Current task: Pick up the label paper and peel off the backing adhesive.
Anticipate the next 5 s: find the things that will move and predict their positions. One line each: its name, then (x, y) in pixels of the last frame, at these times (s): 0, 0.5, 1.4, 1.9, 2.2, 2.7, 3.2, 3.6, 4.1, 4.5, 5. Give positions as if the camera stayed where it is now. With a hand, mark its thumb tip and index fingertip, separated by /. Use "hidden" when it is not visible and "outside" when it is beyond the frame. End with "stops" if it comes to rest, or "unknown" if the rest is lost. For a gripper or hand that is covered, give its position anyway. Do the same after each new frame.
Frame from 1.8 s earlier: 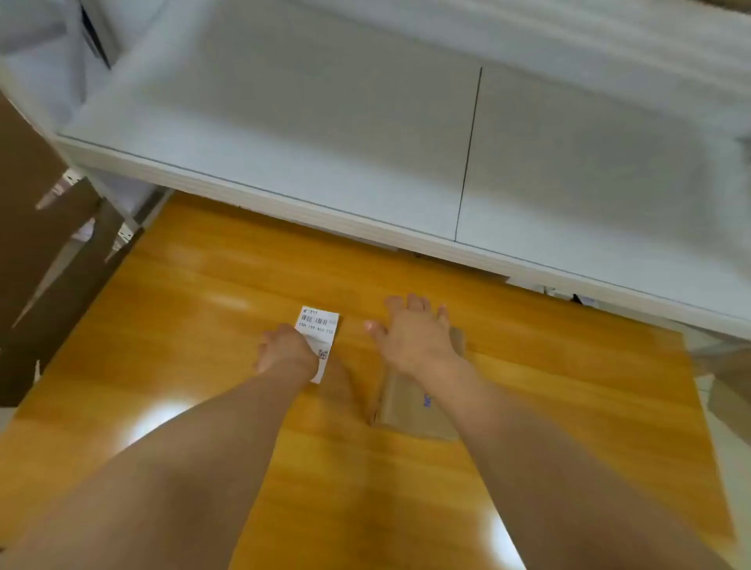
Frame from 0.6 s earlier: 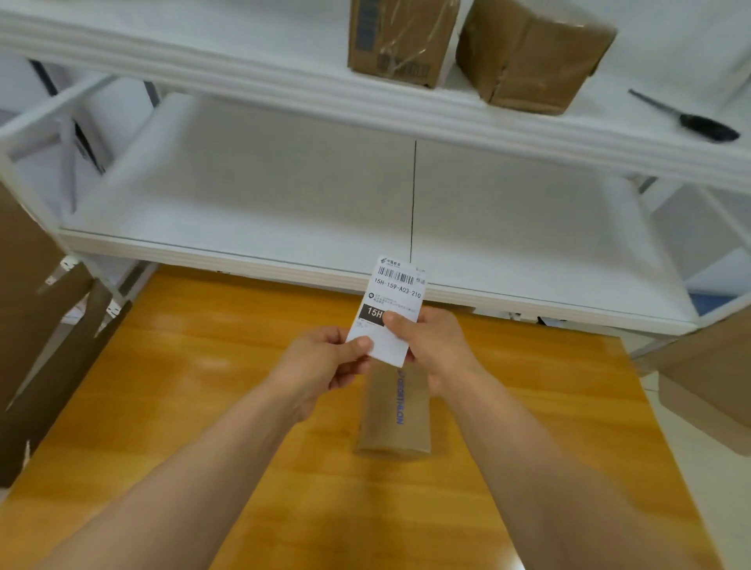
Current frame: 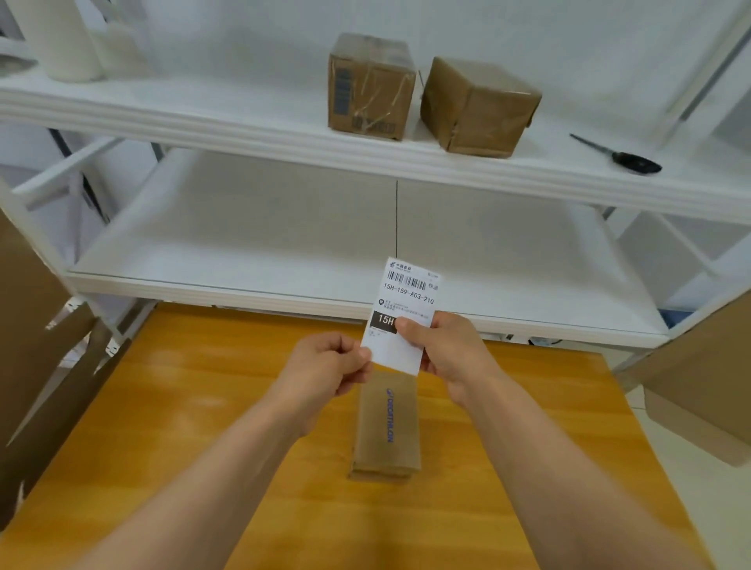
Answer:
white printed shipping label: (401, 315) (396, 324) (343, 307) (378, 301) (406, 309) (405, 287) (408, 306) (407, 317) (407, 327) (408, 324) (397, 307)
left hand: (370, 351)/(370, 358) (364, 366)/(356, 375) (350, 305)/(359, 314) (377, 308)/(388, 312) (397, 303)/(409, 306) (402, 290)/(415, 295) (401, 295)/(407, 301) (394, 295)/(403, 303) (403, 289)/(408, 300) (406, 292)/(408, 302) (402, 300)/(402, 309)
right hand: (397, 321)/(396, 315) (417, 299)/(407, 301) (352, 297)/(344, 298) (395, 308)/(384, 297) (412, 312)/(405, 295) (420, 300)/(409, 280) (412, 304)/(398, 289) (408, 307)/(395, 292) (404, 300)/(392, 291) (407, 306)/(395, 289) (406, 302)/(404, 293)

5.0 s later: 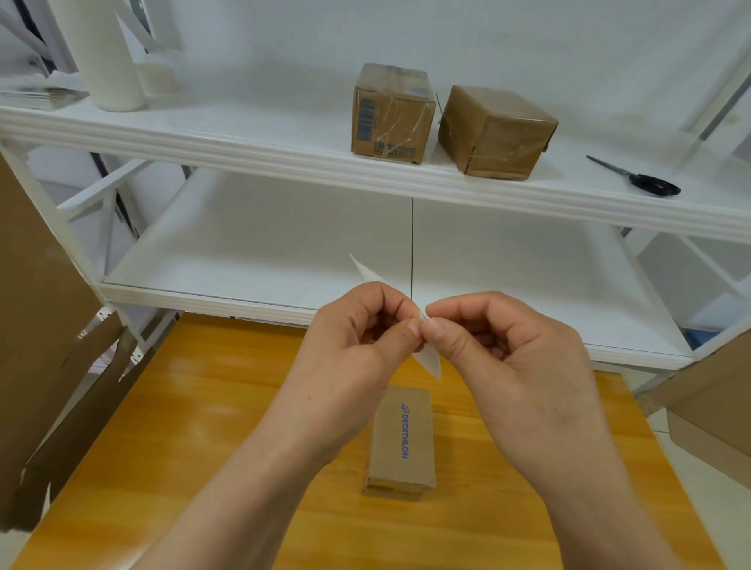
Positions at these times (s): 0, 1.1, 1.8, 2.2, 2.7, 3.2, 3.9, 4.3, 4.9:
white printed shipping label: (420, 329) (447, 297) (430, 316) (437, 322) (422, 324) (443, 331) (442, 324) (438, 314) (441, 302)
blank white backing paper: hidden (412, 309) (413, 309) (403, 312) (378, 329) (379, 348) (367, 352) (364, 341) (351, 341)
left hand: (425, 322)/(425, 331) (426, 329)/(427, 321) (413, 313)/(423, 307) (399, 317)/(414, 314) (414, 324)/(406, 310) (415, 351)/(411, 324) (375, 356)/(393, 325) (397, 336)/(393, 303) (370, 344)/(367, 309)
right hand: (429, 325)/(427, 316) (452, 304)/(439, 315) (429, 314)/(423, 315) (442, 310)/(434, 315) (432, 328)/(419, 329) (458, 323)/(442, 337) (476, 316)/(459, 316) (471, 304)/(451, 313) (481, 291)/(463, 292)

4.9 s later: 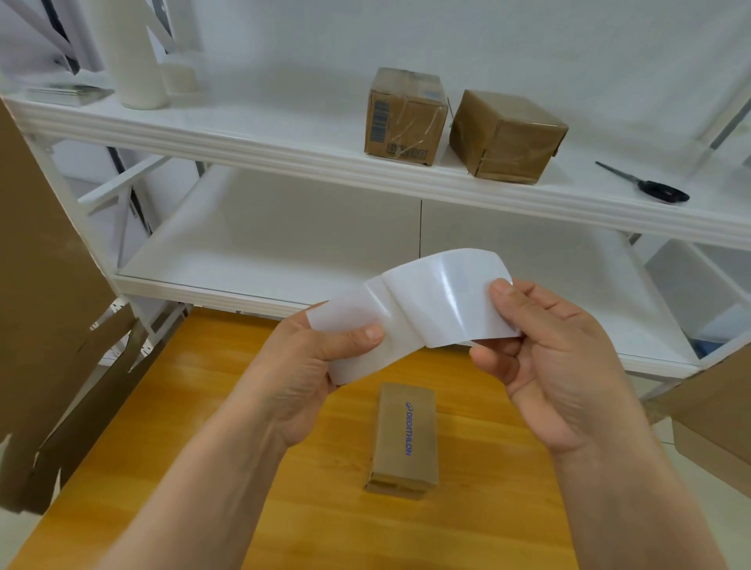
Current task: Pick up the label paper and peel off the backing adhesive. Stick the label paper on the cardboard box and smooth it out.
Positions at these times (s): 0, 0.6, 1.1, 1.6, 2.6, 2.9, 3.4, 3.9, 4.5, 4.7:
white printed shipping label: (452, 296) (448, 313) (396, 349) (392, 364) (362, 372) (378, 372) (399, 393) (413, 436) (409, 427) (411, 428)
blank white backing paper: (365, 329) (336, 365) (338, 417) (327, 430) (308, 452) stops
left hand: (382, 335)/(379, 302) (331, 377)/(325, 355) (345, 421)/(339, 421) (328, 431)/(316, 444) (344, 371)/(342, 377) (360, 371)/(355, 379) (378, 395)/(375, 394) (397, 444)/(380, 433) (392, 426)/(373, 414) (394, 427)/(375, 416)
right hand: (491, 286)/(473, 287) (466, 308)/(461, 306) (412, 343)/(408, 345) (406, 361)/(405, 360) (376, 374)/(375, 372) (397, 377)/(396, 375) (425, 394)/(424, 387) (434, 450)/(431, 436) (432, 433)/(424, 421) (434, 432)/(426, 421)

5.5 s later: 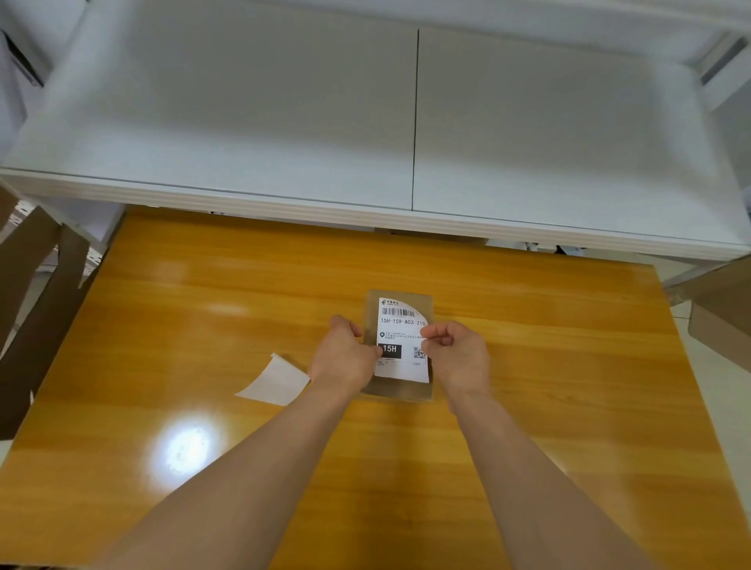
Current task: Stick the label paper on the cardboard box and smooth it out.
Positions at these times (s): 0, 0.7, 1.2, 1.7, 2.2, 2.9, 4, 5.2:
left hand: (378, 344)/(357, 332) (377, 344)/(355, 330) (370, 348)/(351, 329) (369, 349)/(352, 327) (374, 350)/(380, 337) (382, 353)/(394, 334) (386, 352)/(394, 336) (381, 349)/(390, 326)
right hand: (429, 345)/(421, 333) (429, 345)/(421, 334) (428, 346)/(419, 335) (427, 347)/(419, 335) (426, 348)/(417, 337) (426, 348)/(417, 334) (410, 351)/(412, 349) (406, 339)/(402, 321)

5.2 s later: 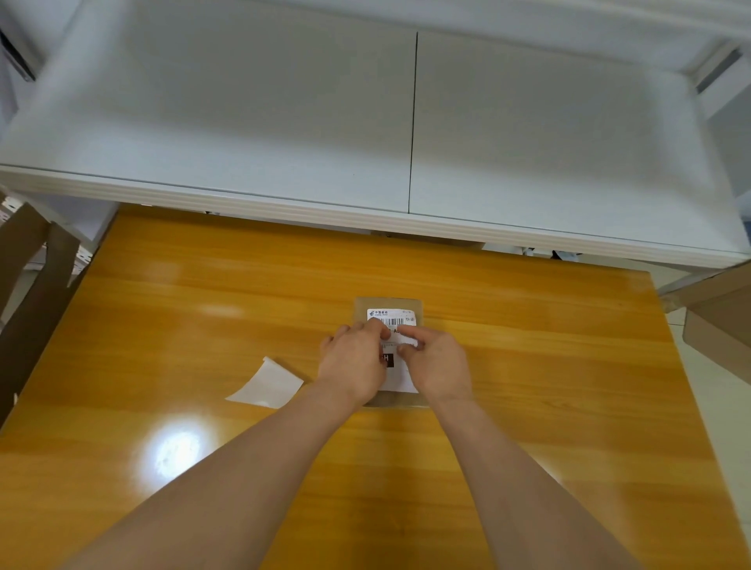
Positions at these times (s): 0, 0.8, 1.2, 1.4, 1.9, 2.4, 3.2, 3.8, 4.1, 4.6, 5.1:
left hand: (376, 353)/(384, 330) (376, 351)/(381, 323) (385, 354)/(371, 320) (390, 355)/(360, 287) (387, 358)/(365, 278) (387, 358)/(365, 279) (389, 363)/(387, 311) (378, 400)/(388, 314) (378, 400)/(388, 315) (394, 363)/(354, 282) (383, 356)/(365, 297)
right hand: (401, 344)/(397, 325) (398, 341)/(396, 313) (397, 350)/(399, 332) (396, 352)/(401, 336) (392, 352)/(400, 336) (384, 343)/(397, 329) (392, 355)/(404, 335) (402, 390)/(410, 372) (406, 390)/(415, 378) (395, 355)/(406, 302) (392, 360)/(402, 296)

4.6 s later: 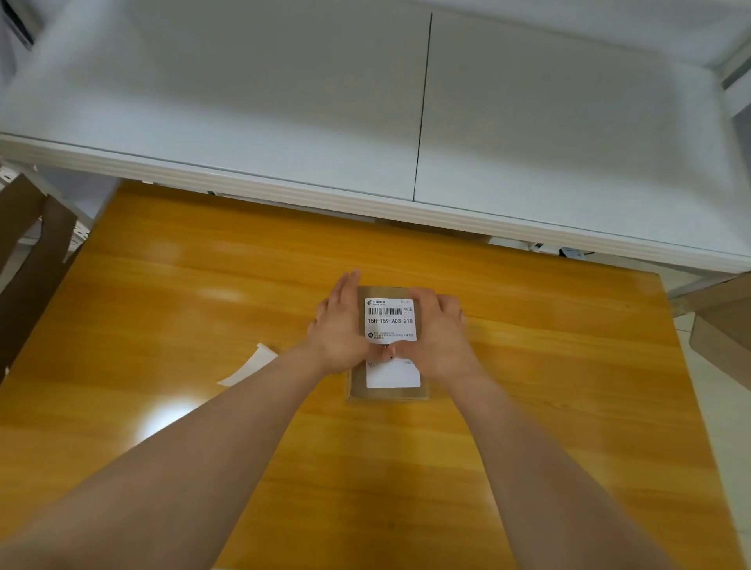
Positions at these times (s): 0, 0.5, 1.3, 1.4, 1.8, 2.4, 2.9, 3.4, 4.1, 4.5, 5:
white printed shipping label: (391, 342) (391, 345) (391, 348) (390, 349) (388, 354) (389, 355) (387, 353) (376, 342) (367, 345) stops
brown Decathlon cardboard box: (388, 343) (388, 346) (388, 349) (388, 350) (385, 355) (385, 356) (385, 354) (373, 347) (364, 351) stops
left hand: (391, 355)/(354, 269) (380, 347)/(364, 286) (372, 304)/(363, 290) (375, 304)/(362, 291) (388, 356)/(371, 291) (390, 314)/(374, 300) (377, 315)/(355, 307) (355, 330)/(316, 287) (366, 324)/(356, 297) (356, 302)/(360, 301) (354, 324)/(353, 309)
right hand: (392, 346)/(406, 293) (389, 351)/(403, 286) (397, 298)/(392, 289) (402, 290)/(392, 288) (385, 350)/(395, 296) (387, 308)/(386, 298) (409, 287)/(393, 286) (375, 331)/(387, 303) (373, 343)/(380, 312) (378, 304)/(380, 317) (354, 327)/(367, 321)

